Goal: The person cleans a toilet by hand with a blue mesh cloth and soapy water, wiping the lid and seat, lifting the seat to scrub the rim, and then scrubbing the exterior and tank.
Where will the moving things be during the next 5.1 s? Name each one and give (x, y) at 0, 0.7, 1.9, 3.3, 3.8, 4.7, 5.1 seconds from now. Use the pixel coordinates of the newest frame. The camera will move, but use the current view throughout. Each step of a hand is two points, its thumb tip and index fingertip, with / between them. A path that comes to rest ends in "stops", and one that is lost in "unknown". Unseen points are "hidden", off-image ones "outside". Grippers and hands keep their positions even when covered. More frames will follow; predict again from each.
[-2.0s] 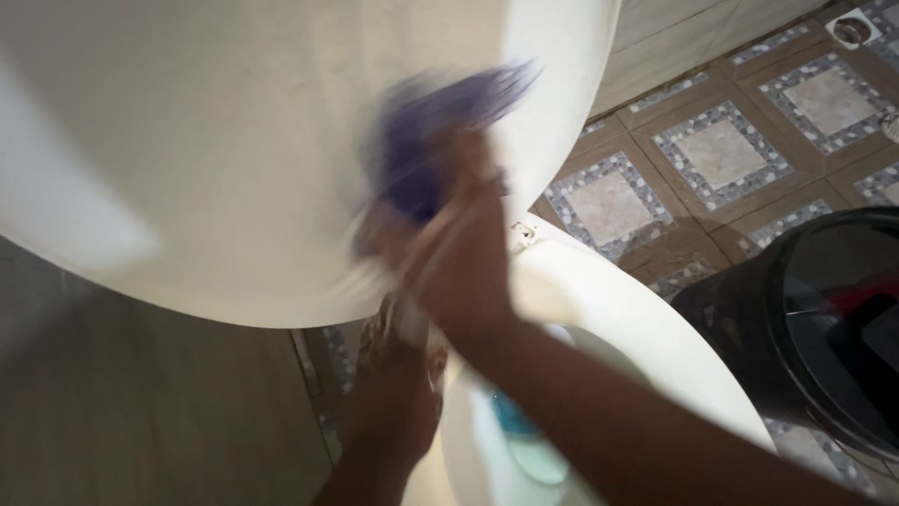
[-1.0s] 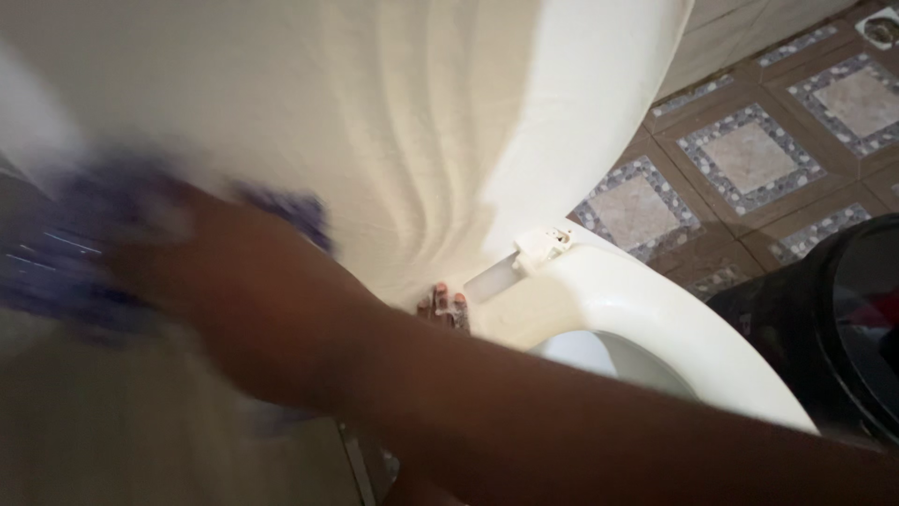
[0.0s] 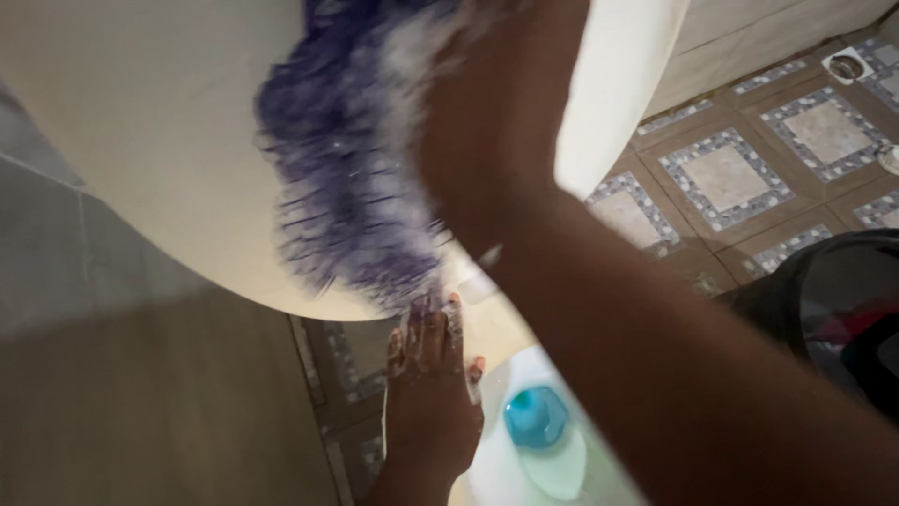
blue mesh cloth: (351, 155) (359, 53) (475, 260) (642, 319) (711, 412) outside outside
left hand: (476, 361)/(448, 295) (474, 366)/(442, 301) (478, 360)/(447, 304) (493, 356)/(456, 295) (496, 442)/(467, 379) outside/(512, 504) outside
right hand: (479, 2)/outside (380, 78)/outside (528, 270)/(519, 240) (650, 323)/(635, 251) (782, 422)/(703, 372) outside outside

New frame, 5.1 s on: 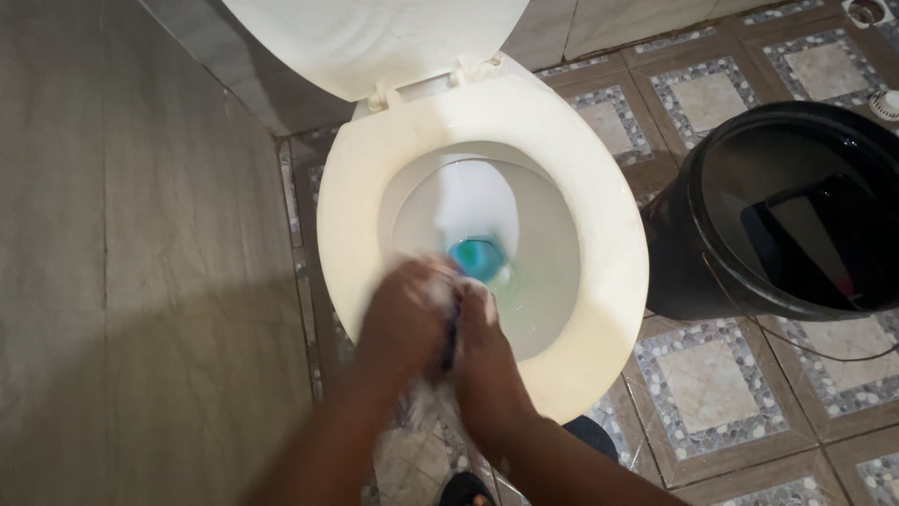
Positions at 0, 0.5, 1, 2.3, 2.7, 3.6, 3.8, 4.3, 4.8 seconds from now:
blue mesh cloth: (447, 330) (397, 268) (366, 222) (384, 274) (434, 151) (402, 100) (439, 77) (468, 77) (356, 167)
left hand: (432, 286)/(437, 273) (391, 213)/(362, 193) (398, 241)/(320, 193) (419, 284)/(337, 240) (420, 168)/(399, 120) (388, 101)/(340, 56) (419, 75)/(423, 53) (468, 70)/(447, 40) (284, 113)/(243, 89)
right hand: (469, 301)/(434, 299) (550, 314)/(551, 260) (567, 282)/(572, 218) (555, 287)/(562, 226) (542, 289)/(558, 211) (543, 282)/(555, 206) (539, 283)/(554, 207) (544, 289)/(556, 212) (552, 289)/(560, 216)

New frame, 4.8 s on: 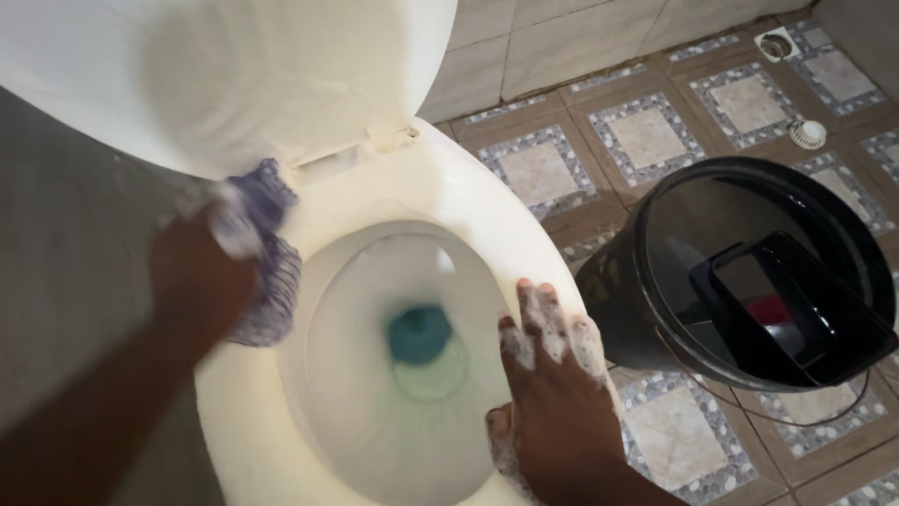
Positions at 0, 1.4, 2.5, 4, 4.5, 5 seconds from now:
blue mesh cloth: (260, 246) (529, 437) outside outside outside outside
cream toilet seat: (405, 351) (405, 351) (205, 14) outside outside outside
left hand: (149, 191)/(92, 160) (520, 431)/(518, 353) outside outside outside outside
right hand: (501, 407)/(507, 312) (457, 346)/(439, 327) outside outside outside outside

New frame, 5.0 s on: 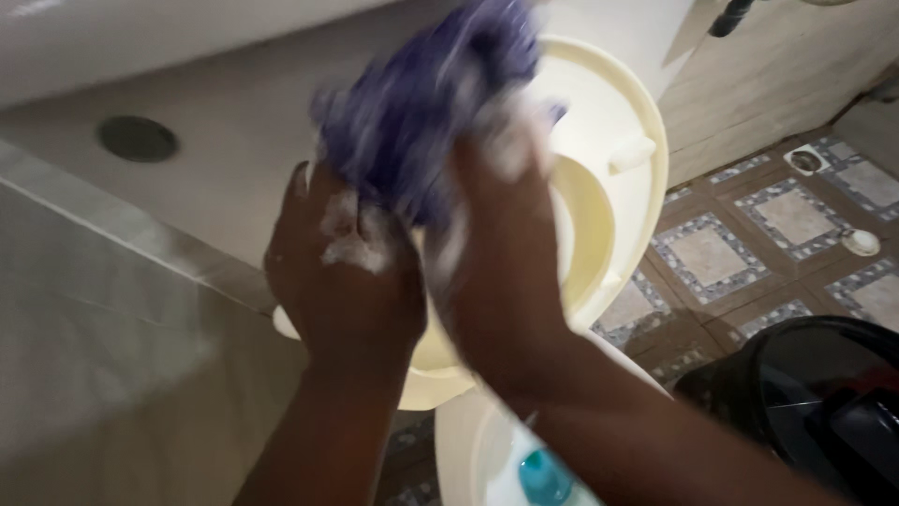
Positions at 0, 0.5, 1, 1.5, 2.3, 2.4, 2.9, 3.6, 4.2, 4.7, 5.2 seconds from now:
blue mesh cloth: (421, 112) (419, 173) (607, 192) (603, 268) (576, 291) (586, 260) (574, 303) (463, 393) (414, 399) (495, 361) (411, 391)
cream toilet seat: (485, 218) (499, 222) (506, 233) (490, 250) (438, 231) (432, 233) (442, 239) (448, 237) (460, 237) (459, 245) (454, 247)
left hand: (371, 204)/(355, 151) (380, 175)/(364, 130) (393, 201)/(374, 130) (412, 153)/(486, 85) (446, 235)/(520, 172) (439, 247)/(521, 175) (447, 238)/(531, 175) (459, 237)/(529, 177) (473, 236)/(494, 215) (420, 258)/(495, 200) (438, 372)/(391, 356)
right hand: (454, 211)/(482, 114) (468, 260)/(442, 241) (689, 137)/(646, 141) (662, 206)/(634, 207) (609, 239)/(581, 236) (620, 241)/(589, 239) (613, 268)/(580, 262) (436, 378)/(426, 371) (382, 424)/(381, 407) (490, 349)/(471, 354) (430, 430)/(448, 413)

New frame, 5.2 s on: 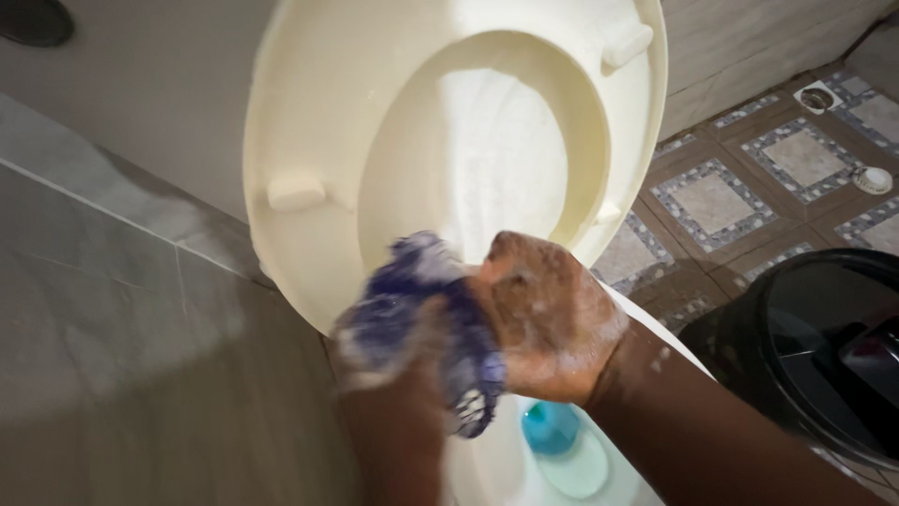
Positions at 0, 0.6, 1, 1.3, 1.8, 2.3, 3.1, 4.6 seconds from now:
blue mesh cloth: (421, 323) (323, 284) (333, 301) (408, 315) (500, 280) (538, 272) (499, 303) (573, 288)
cream toilet seat: (457, 155) (457, 155) (457, 155) (457, 155) (457, 155) (454, 172) (440, 171) (395, 213)
left hand: (448, 300)/(398, 290) (317, 290)/(261, 287) (330, 273)/(256, 289) (430, 320)/(393, 317) (446, 360)/(437, 333) (434, 337)/(436, 338) (452, 322)/(456, 321) (471, 432)/(458, 369)
right hand: (444, 363)/(462, 348) (478, 258)/(440, 303) (470, 266)/(447, 286) (425, 290)/(399, 289) (498, 314)/(523, 290) (561, 284)/(553, 273) (513, 328)/(525, 297) (622, 314)/(625, 304)

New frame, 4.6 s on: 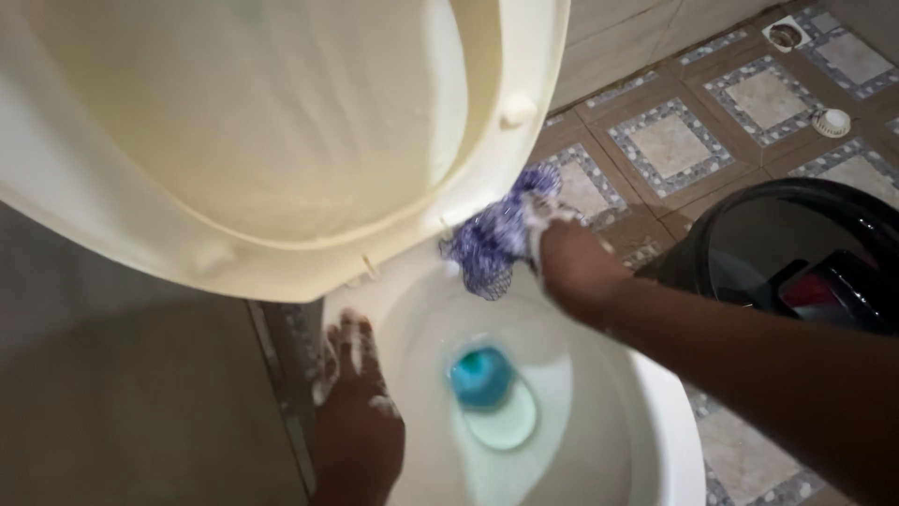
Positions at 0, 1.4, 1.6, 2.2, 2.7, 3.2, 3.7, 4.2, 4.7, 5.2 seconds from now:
blue mesh cloth: (499, 232) (409, 286) (405, 288) (406, 279) (338, 331) (334, 357) outside outside outside outside
left hand: (377, 379)/(363, 315) (385, 382)/(368, 317) (387, 384)/(369, 320) (390, 384)/(364, 326) (365, 355)/(322, 307) (367, 378)/(316, 337) outside/(384, 463) outside outside outside
right hand: (547, 257)/(552, 248) (438, 321)/(419, 304) (422, 316)/(417, 315) (412, 310)/(406, 301) (391, 269)/(362, 286) (457, 356)/(432, 372) (506, 406)/(481, 424) outside outside outside/(688, 465)

